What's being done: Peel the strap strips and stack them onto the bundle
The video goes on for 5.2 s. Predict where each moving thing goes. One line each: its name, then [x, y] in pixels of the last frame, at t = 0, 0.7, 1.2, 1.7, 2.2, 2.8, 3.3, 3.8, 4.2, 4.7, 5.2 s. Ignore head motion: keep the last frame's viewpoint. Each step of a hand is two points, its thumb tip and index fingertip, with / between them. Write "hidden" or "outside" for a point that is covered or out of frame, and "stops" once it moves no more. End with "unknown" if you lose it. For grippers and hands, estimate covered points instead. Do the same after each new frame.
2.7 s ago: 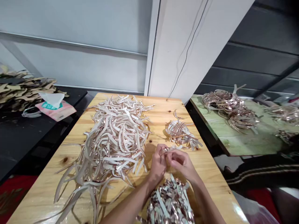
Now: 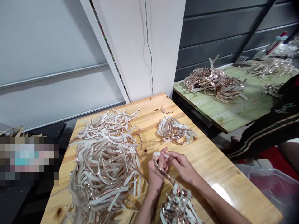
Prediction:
left hand: [164, 152]/[168, 150] [166, 153]/[169, 152] [165, 154]/[168, 151] [162, 153]/[165, 149] [164, 153]/[167, 151] [168, 155]/[173, 155] [167, 154]/[170, 151] [168, 154]/[173, 163] [167, 155]/[172, 162] [165, 153]/[169, 152] [164, 153]/[167, 151]
right hand: [167, 156]/[160, 158] [168, 155]/[163, 161] [166, 157]/[161, 160] [166, 159]/[159, 158] [167, 157]/[161, 158] [167, 155]/[170, 161] [165, 154]/[168, 160] [166, 154]/[170, 160] [167, 156]/[172, 161] [168, 152]/[167, 155] [167, 155]/[166, 159]

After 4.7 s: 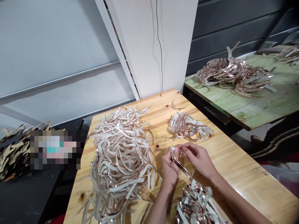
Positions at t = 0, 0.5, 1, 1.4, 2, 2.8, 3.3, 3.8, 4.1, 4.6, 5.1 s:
white and rose-gold strap strip: [174, 158] [173, 157] [173, 152] [169, 140] [168, 147] [172, 147] [172, 147] [174, 147] [174, 147] [173, 153] [172, 155]
right hand: [182, 147]/[180, 150] [180, 150]/[179, 154] [181, 149]/[181, 154] [181, 151]/[182, 154] [182, 152]/[181, 157] [182, 155]/[184, 160] [182, 156]/[183, 161] [182, 155]/[184, 161] [183, 154]/[186, 162] [183, 153]/[188, 162] [183, 151]/[187, 161]

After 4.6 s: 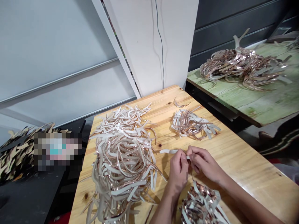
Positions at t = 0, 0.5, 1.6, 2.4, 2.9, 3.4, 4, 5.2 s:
white and rose-gold strap strip: [177, 152] [176, 155] [173, 152] [169, 158] [174, 155] [178, 156] [176, 158] [175, 159]

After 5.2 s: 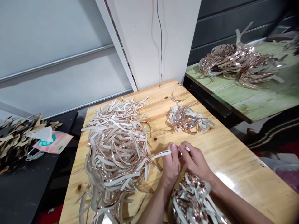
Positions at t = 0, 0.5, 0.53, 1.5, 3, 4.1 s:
white and rose-gold strap strip: [169, 152] [174, 146] [174, 146] [171, 149] [170, 152] hidden
left hand: [174, 145]/[179, 153] [165, 144]/[173, 148] [165, 144]/[173, 148] [177, 145]/[181, 153] [176, 145]/[184, 154] [175, 145]/[181, 151]
right hand: [179, 147]/[183, 156] [191, 135]/[193, 150] [192, 134]/[193, 149] [180, 146]/[185, 157] unknown

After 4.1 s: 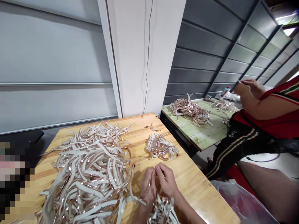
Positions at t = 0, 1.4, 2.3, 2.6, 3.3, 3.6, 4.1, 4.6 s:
white and rose-gold strap strip: hidden hidden [155, 156] [152, 169] [153, 167] [159, 163] [159, 164] [157, 166]
left hand: [152, 170]/[157, 177] [60, 158]/[70, 175] [156, 158]/[157, 152] [146, 158]/[152, 155] [150, 158]/[150, 156] [152, 161]/[153, 155] [158, 160]/[161, 165] [158, 162]/[162, 165]
right hand: [157, 167]/[158, 176] [180, 176]/[185, 182] [160, 150]/[160, 155] [155, 168]/[160, 176] [158, 169]/[155, 172] [161, 167]/[158, 171] [162, 172]/[156, 166] [161, 174]/[156, 166]

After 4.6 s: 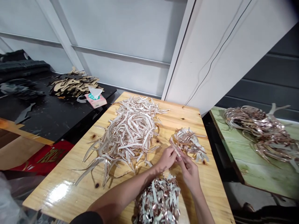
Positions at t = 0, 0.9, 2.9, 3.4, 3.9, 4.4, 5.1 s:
white and rose-gold strap strip: [177, 151] [182, 161] [168, 145] [178, 157] [185, 161] [176, 154] [178, 156]
left hand: [179, 149]/[182, 155] [182, 155]/[189, 156] [175, 145]/[174, 155] [176, 147]/[175, 152] unknown
right hand: [178, 159]/[176, 151] [181, 158]/[178, 156] [178, 149]/[178, 150] [175, 156]/[175, 154] [179, 155]/[179, 158] [181, 160]/[184, 163] [182, 161]/[184, 167]

